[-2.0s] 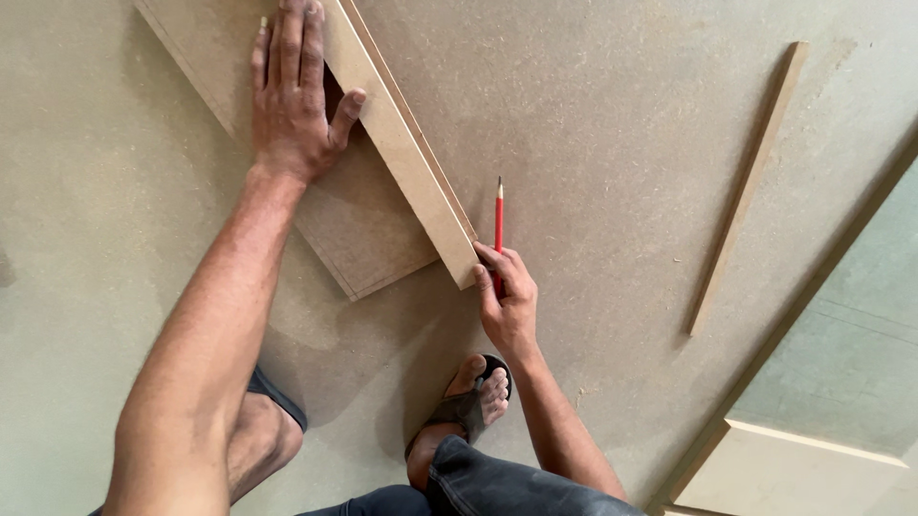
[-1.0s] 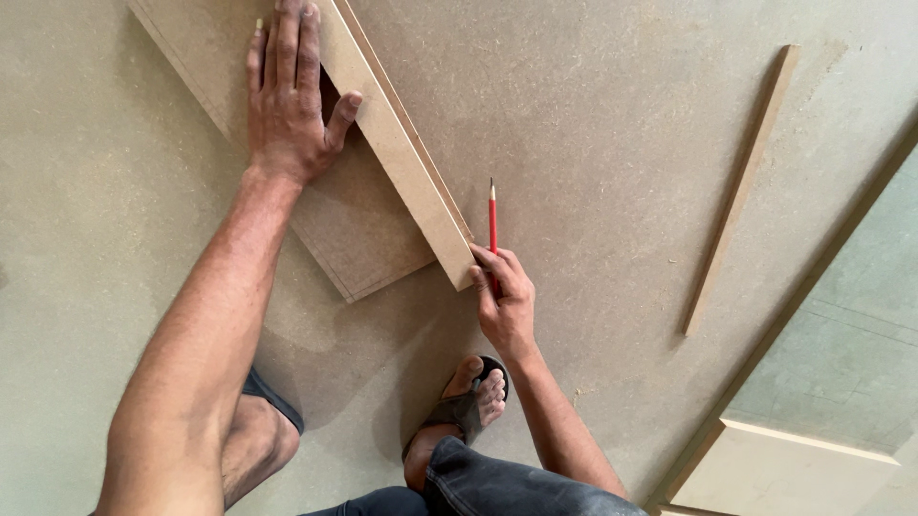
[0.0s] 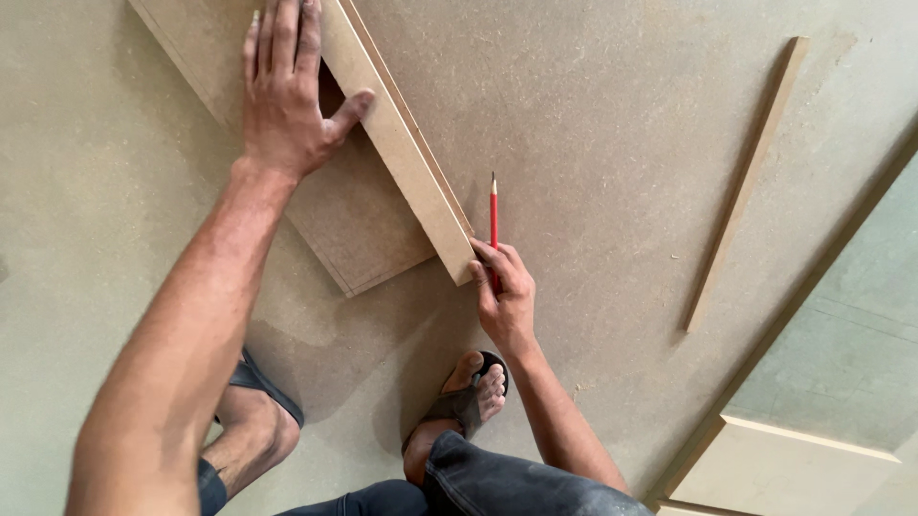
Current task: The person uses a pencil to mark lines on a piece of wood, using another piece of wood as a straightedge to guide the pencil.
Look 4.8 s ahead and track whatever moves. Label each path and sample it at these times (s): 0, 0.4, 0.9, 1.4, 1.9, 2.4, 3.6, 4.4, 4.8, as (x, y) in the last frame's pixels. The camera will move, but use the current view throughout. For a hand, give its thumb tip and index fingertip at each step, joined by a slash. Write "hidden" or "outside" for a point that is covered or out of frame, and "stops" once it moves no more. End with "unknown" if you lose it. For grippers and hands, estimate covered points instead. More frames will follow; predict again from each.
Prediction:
red carpenter pencil: (493, 234) (494, 234) (494, 233) (538, 212) (518, 222) (500, 215) outside (508, 260) (506, 196)
wide wooden straightedge strip: (374, 105) (378, 107) (378, 107) (377, 107) (377, 111) (381, 114) (357, 88) (382, 107) (370, 102)
left hand: (374, 100)/outside (398, 147)/outside (402, 151)/outside (404, 154)/(320, 3) (405, 155)/(323, 7) (404, 154)/(327, 10) (404, 164)/(322, 19) (416, 165)/(329, 12) (409, 172)/(332, 23)
right hand: (471, 262)/(474, 238) (471, 262)/(474, 238) (472, 263)/(474, 239) (527, 237)/(525, 210) (513, 218)/(501, 212) (493, 217)/(484, 208) outside (509, 257)/(495, 244) unknown

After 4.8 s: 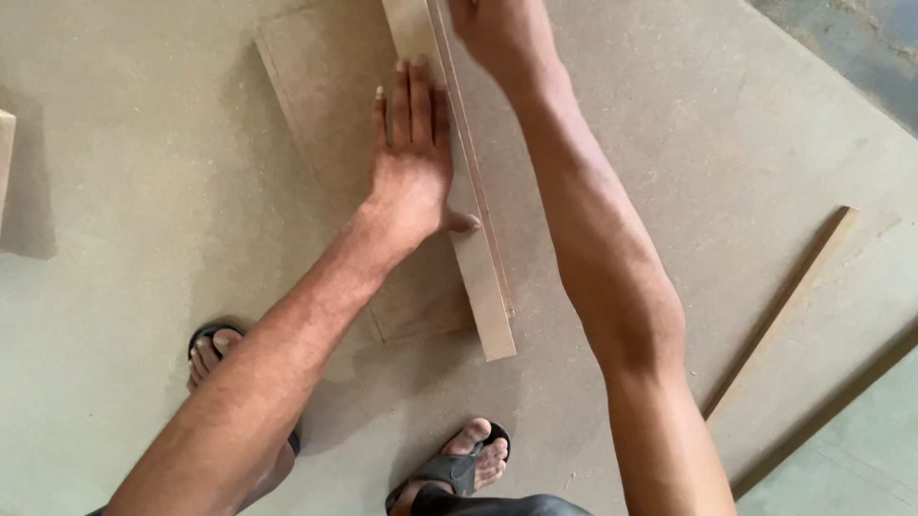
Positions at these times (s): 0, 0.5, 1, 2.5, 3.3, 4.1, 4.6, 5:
red carpenter pencil: (560, 277) (568, 205) (728, 326) (529, 253) stops
wide wooden straightedge strip: (446, 161) (444, 84) (730, 175) (462, 166) stops
MDF panel with pencil lines along its edges: (384, 169) (385, 151) (446, 208) (349, 209) stops
left hand: (466, 230)/(429, 85) (386, 152)/(312, 133) (447, 209)/(417, 154) (460, 210)/(448, 120) stops

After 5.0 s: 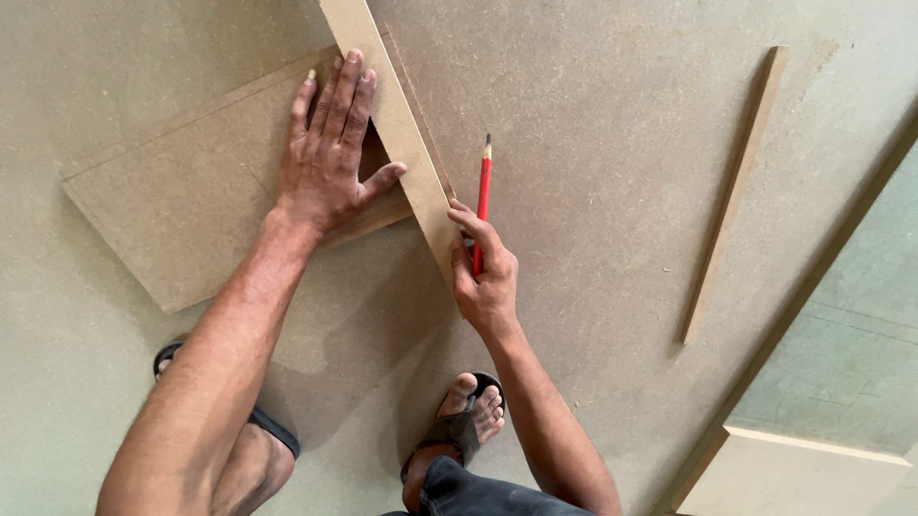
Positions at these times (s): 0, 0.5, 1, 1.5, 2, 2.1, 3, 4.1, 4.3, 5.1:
red carpenter pencil: (482, 205) (525, 211) (478, 196) (476, 204) (420, 84) (418, 84) (567, 257) (461, 246) (478, 248) hidden
wide wooden straightedge strip: (399, 126) (401, 131) (399, 135) (399, 128) (405, 131) (405, 129) (512, 69) (501, 106) stops
MDF panel with pencil lines along its edges: (261, 172) (261, 172) (261, 172) (261, 172) (261, 172) (261, 172) (228, 201) outside outside hidden
left hand: (409, 175)/(370, 80) (416, 191)/(370, 77) (419, 204)/(369, 90) (418, 199)/(368, 88) (417, 191)/(376, 119) (416, 190)/(375, 122) (282, 171)/(182, 52) outside outside outside
right hand: (458, 244)/(453, 212) (486, 230)/(502, 192) (479, 193)/(468, 176) (474, 202)/(460, 182) (434, 96)/(420, 69) (431, 96)/(419, 69) (511, 267)/(539, 240) (507, 212)/(530, 200) (508, 215)/(517, 199) (473, 203)/(541, 179)

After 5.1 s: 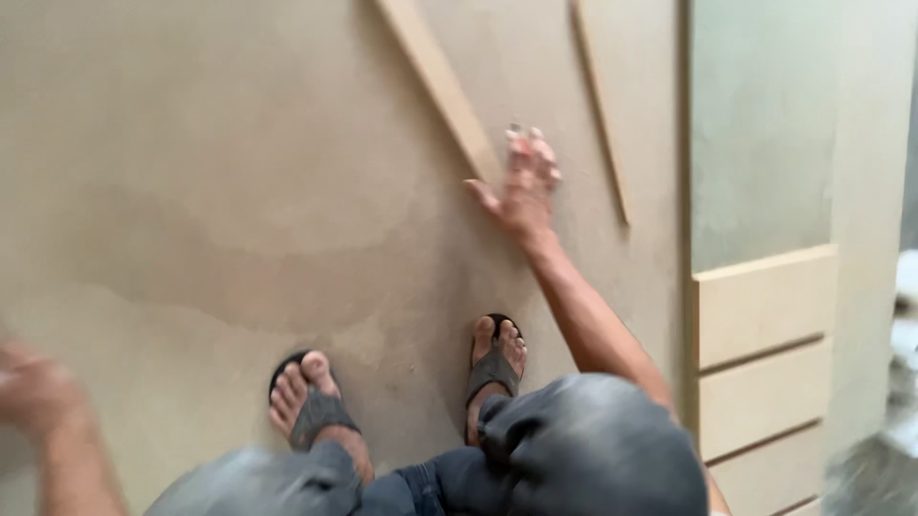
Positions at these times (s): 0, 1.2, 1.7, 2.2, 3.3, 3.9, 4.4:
red carpenter pencil: hidden (636, 194) (636, 194) (636, 194) (697, 136) (591, 123) (471, 138)
MDF panel marked with a 5: (765, 305) (792, 271) (697, 192) (512, 38) (405, 202) (387, 234) (389, 227)
thin wooden strip: (602, 107) (602, 107) (602, 107) (602, 107) (602, 107) (564, 101) (401, 160)
left hand: (24, 349)/outside (655, 221)/(683, 187) (629, 186)/(638, 163) (501, 53)/(496, 17) (341, 239)/(297, 208) (361, 235)/(326, 197) (359, 186)/(342, 178)
right hand: (475, 183)/(515, 134) (683, 260)/(720, 249) unknown

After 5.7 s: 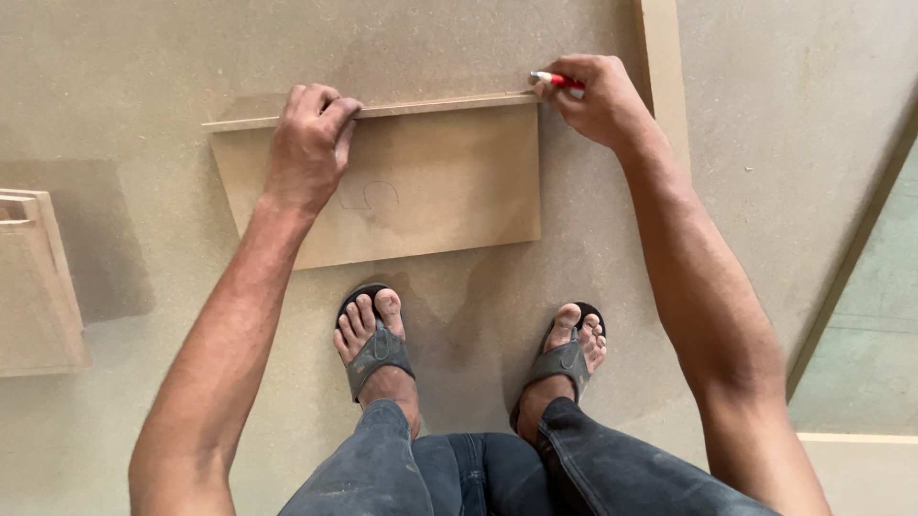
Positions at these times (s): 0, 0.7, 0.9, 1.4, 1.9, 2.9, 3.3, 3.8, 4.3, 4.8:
red carpenter pencil: (571, 83) (555, 83) (556, 82) (561, 74) (568, 67) (581, 109) (579, 104) (574, 105) (610, 38) (428, 100)
thin wooden strip: (380, 110) (372, 114) (372, 114) (380, 105) (379, 89) (372, 90) (369, 89) (369, 88) (381, 112) (405, 101)
left hand: (354, 120)/(356, 108) (354, 122)/(356, 109) (355, 121)/(356, 109) (419, 104)/(421, 95) (508, 74)/(524, 67) (491, 63)/(529, 63) (487, 69)/(528, 62) (489, 66)/(526, 60) (355, 51)/(359, 32) (320, 190)/(293, 168)
right hand: (538, 88)/(539, 81) (530, 84)/(523, 82) (531, 87)/(528, 86) (537, 84)/(535, 80) (550, 73)/(551, 65) (576, 113)/(558, 99) (574, 117)/(566, 92) (578, 112)/(579, 97) (573, 76)/(578, 49) (414, 116)/(397, 100)

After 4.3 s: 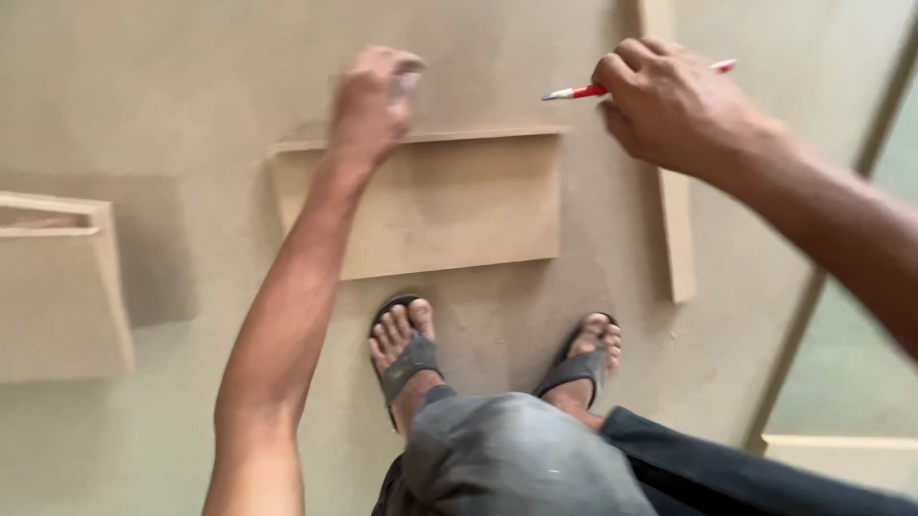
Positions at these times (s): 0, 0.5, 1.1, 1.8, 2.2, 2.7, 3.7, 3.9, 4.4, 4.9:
red carpenter pencil: (638, 82) (470, 127) (452, 124) (447, 123) (443, 124) (439, 122) (387, 162) (383, 181) (380, 171) (384, 168)
thin wooden strip: (419, 138) (442, 129) (423, 132) (430, 132) (435, 132) (433, 133) (445, 138) (443, 139) (438, 136) (443, 128)
left hand: (403, 82)/(408, 67) (350, 206)/(326, 185) (322, 144)/(329, 141) (325, 144)/(332, 141) (329, 145)/(333, 138) (330, 145)/(332, 143) (340, 155)/(331, 149) stops
right hand: (603, 112)/(607, 91) (450, 142)/(437, 126) (430, 142)/(419, 129) (424, 138)/(418, 126) (425, 136)/(426, 124) (420, 134)/(424, 125) (394, 168)/(375, 146) (379, 189)/(367, 170) (369, 187)/(369, 165) (376, 185)/(375, 167)

